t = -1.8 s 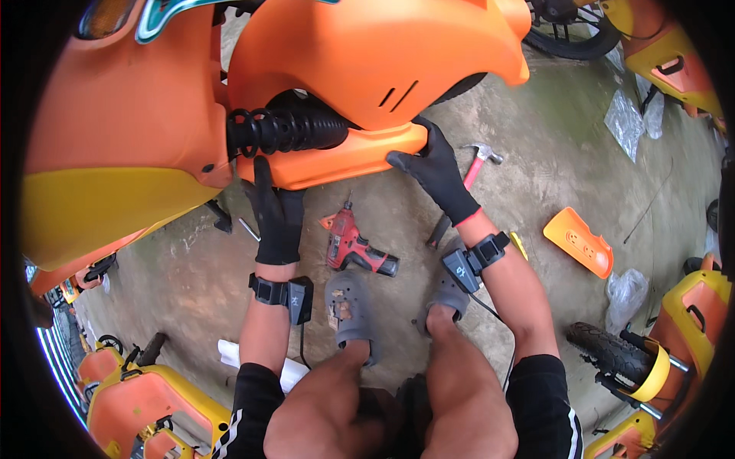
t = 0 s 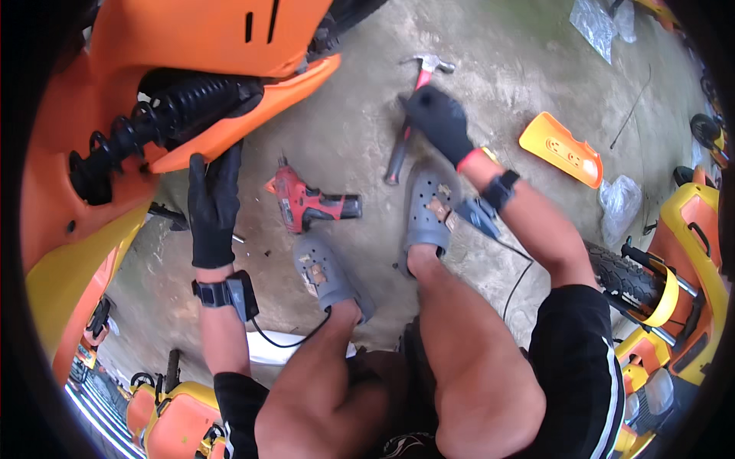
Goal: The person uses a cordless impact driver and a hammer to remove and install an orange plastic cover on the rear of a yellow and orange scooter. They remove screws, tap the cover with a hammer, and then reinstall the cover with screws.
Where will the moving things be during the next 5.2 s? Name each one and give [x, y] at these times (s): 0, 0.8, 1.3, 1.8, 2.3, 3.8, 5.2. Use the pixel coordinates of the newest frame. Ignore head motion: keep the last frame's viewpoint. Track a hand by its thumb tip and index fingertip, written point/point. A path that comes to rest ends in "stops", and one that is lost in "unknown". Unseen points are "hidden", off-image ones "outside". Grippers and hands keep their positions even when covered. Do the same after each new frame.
long orange plastic cover: [250, 119] [298, 111] [298, 111] [298, 111] [298, 111] [298, 111] [344, 168]
red cordless impact driver: [304, 201] [304, 201] [304, 201] [304, 201] [304, 201] [381, 200] [466, 176]
left hand: [208, 162]/[213, 137] [308, 236]/[311, 234] [395, 270]/[394, 269] [376, 234]/[366, 233] [319, 194]/[330, 184] [285, 169]/[303, 164] [320, 190]/[321, 199]
right hand: [382, 130]/[397, 129] [485, 183]/[485, 195] [472, 185]/[468, 188] [365, 129]/[353, 110] [351, 194]/[338, 171] [406, 237]/[372, 204] [374, 190]/[360, 196]

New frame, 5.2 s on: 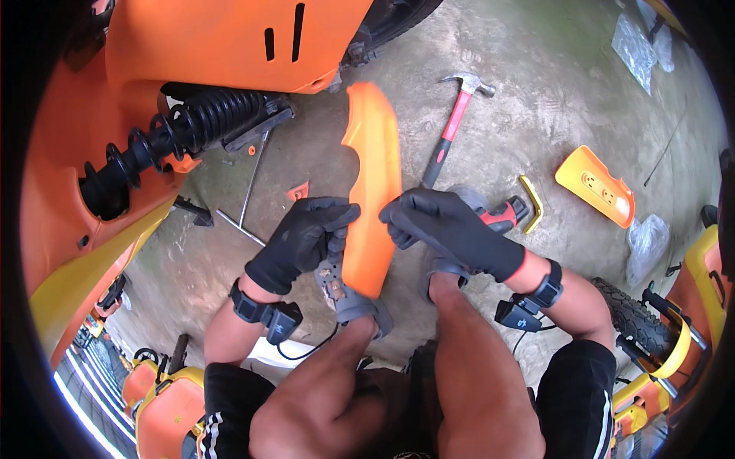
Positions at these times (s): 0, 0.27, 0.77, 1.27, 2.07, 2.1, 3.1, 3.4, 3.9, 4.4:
long orange plastic cover: [373, 189] [334, 195] [338, 194] [336, 200] [443, 234] [435, 227] [393, 190] [386, 181] [401, 197] [396, 211]
small dark screw: hidden hidden hidden [341, 219] hidden hidden hidden hidden [438, 181] hidden
left hand: [346, 209]/[346, 218] [364, 210]/[362, 225] [370, 241]/[379, 214] [326, 230]/[312, 201] [367, 213]/[358, 173] [360, 213]/[353, 170] [334, 261]/[342, 226] [334, 271]/[331, 234] [352, 267]/[351, 232] [348, 281]/[349, 241]
right hand: [401, 218]/[386, 220] [366, 207]/[357, 201] [361, 192]/[342, 187] [352, 216]/[340, 195] [410, 189]/[393, 188] [410, 189]/[393, 190] [445, 164]/[427, 174] [476, 202]/[456, 182] [446, 198]/[445, 174] [436, 213]/[434, 190]

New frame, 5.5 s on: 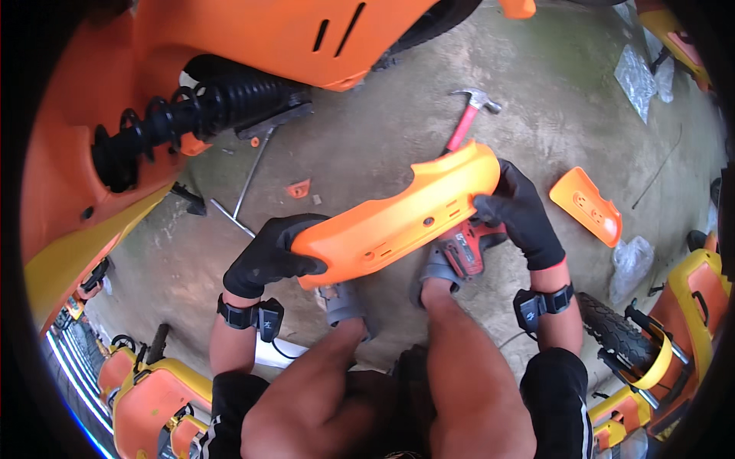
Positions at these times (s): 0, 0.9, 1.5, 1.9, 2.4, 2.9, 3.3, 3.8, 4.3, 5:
long orange plastic cover: [397, 218] [338, 211] [312, 170] [301, 141] [306, 127] [313, 128] [304, 135] [304, 136] [297, 133] [296, 132]
red cordless impact driver: [465, 246] [465, 246] [462, 237] [449, 235] [371, 232] [361, 230] [352, 227] [349, 218] [340, 204] [338, 200]
left hand: [322, 267]/[329, 230] [239, 198]/[284, 188] [259, 173]/[245, 148] [200, 154]/[241, 129] [197, 140]/[250, 118] [210, 148]/[256, 129] [207, 154]/[236, 130] [207, 169]/[231, 142] [214, 165]/[224, 133] [218, 162]/[226, 130]
right hand: [473, 198]/[476, 167] [421, 218]/[406, 190] [488, 243]/[477, 214] [465, 252]/[459, 218] [410, 239]/[389, 204] [400, 240]/[382, 203] [388, 235]/[372, 202] [384, 227]/[370, 193] [370, 216]/[358, 179] [370, 211]/[357, 177]

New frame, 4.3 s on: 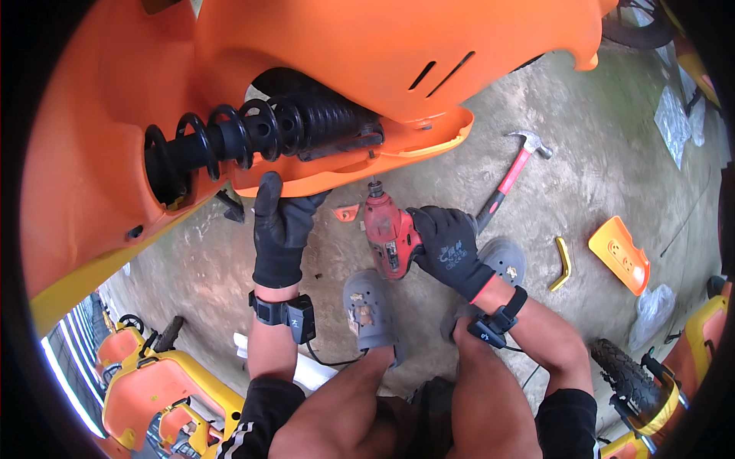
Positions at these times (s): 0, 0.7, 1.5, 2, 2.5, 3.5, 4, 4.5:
long orange plastic cover: [356, 158] [356, 158] [351, 144] [348, 146] [350, 145] [357, 137] [357, 135] [358, 131]
red cordless impact driver: [389, 234] [388, 230] [378, 228] [374, 228] [377, 224] [461, 256] [540, 238] [550, 243]
left hand: [268, 179]/[279, 147] [273, 177]/[282, 144] [273, 177]/[290, 148] [270, 172]/[287, 143] [269, 148]/[302, 115] [269, 142]/[291, 119] [267, 140]/[295, 116] [263, 136]/[295, 119]
right hand: [416, 249]/[410, 211] [416, 243]/[408, 209] [401, 246]/[400, 210] [398, 245]/[397, 209] [401, 241]/[398, 205] [485, 273]/[484, 244] [539, 268]/[556, 236] [478, 192]/[503, 131]

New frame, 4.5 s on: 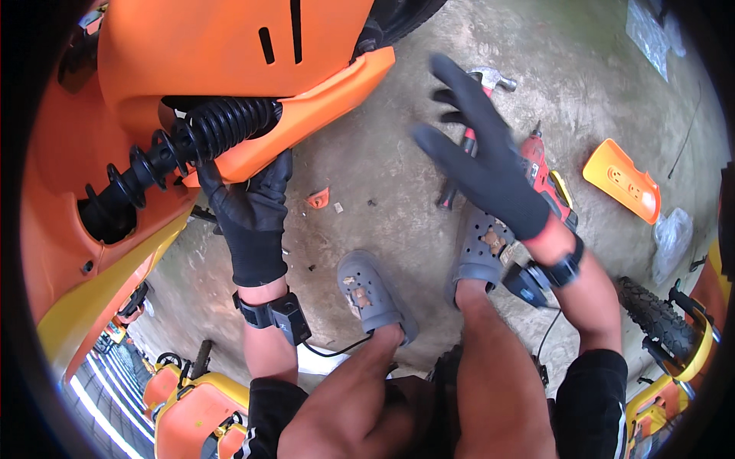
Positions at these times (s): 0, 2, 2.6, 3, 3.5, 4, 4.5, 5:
long orange plastic cover: [296, 118] [349, 228] [363, 183] [382, 201] [387, 216] [388, 218] [399, 213] [384, 188]
small dark screw: hidden hidden hidden hidden hidden hidden [407, 214] [394, 197]
left hand: [204, 155]/[236, 127] [300, 226]/[303, 202] [313, 233]/[306, 196] [369, 236]/[359, 202] [384, 239]/[374, 208] [386, 245]/[376, 210] [384, 254]/[375, 212] [311, 250]/[272, 203]
right hand: [421, 144]/[436, 71] [376, 217]/[357, 175] [399, 210]/[385, 201] [422, 219]/[413, 200] [415, 216]/[405, 201] [424, 212]/[411, 203] [492, 149]/[493, 131] [476, 123]/[445, 125]

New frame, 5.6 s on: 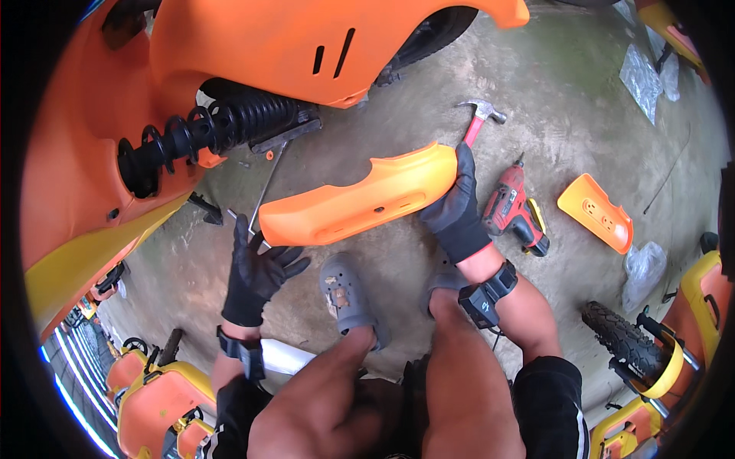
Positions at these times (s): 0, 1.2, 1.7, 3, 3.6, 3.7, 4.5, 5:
long orange plastic cover: [362, 199] [318, 145] [316, 138] [316, 136] [314, 145] [312, 141] [310, 140] [307, 153]
red cordless impact driver: [512, 207] [509, 199] [490, 229] [359, 231] [356, 228] [354, 226] [355, 233] [358, 234]
left hand: [262, 228]/[272, 214] [219, 161]/[256, 137] [216, 154]/[242, 127] [241, 151]/[219, 132] [235, 169]/[220, 159] [240, 162]/[220, 152] [215, 165]/[242, 141] [253, 171]/[209, 169]
right hand: [460, 146]/[433, 148] [508, 225]/[528, 188] [483, 258]/[491, 207] [390, 243]/[371, 189] [383, 235]/[367, 192] [382, 234]/[367, 191] [381, 241]/[371, 206] [382, 240]/[374, 207]

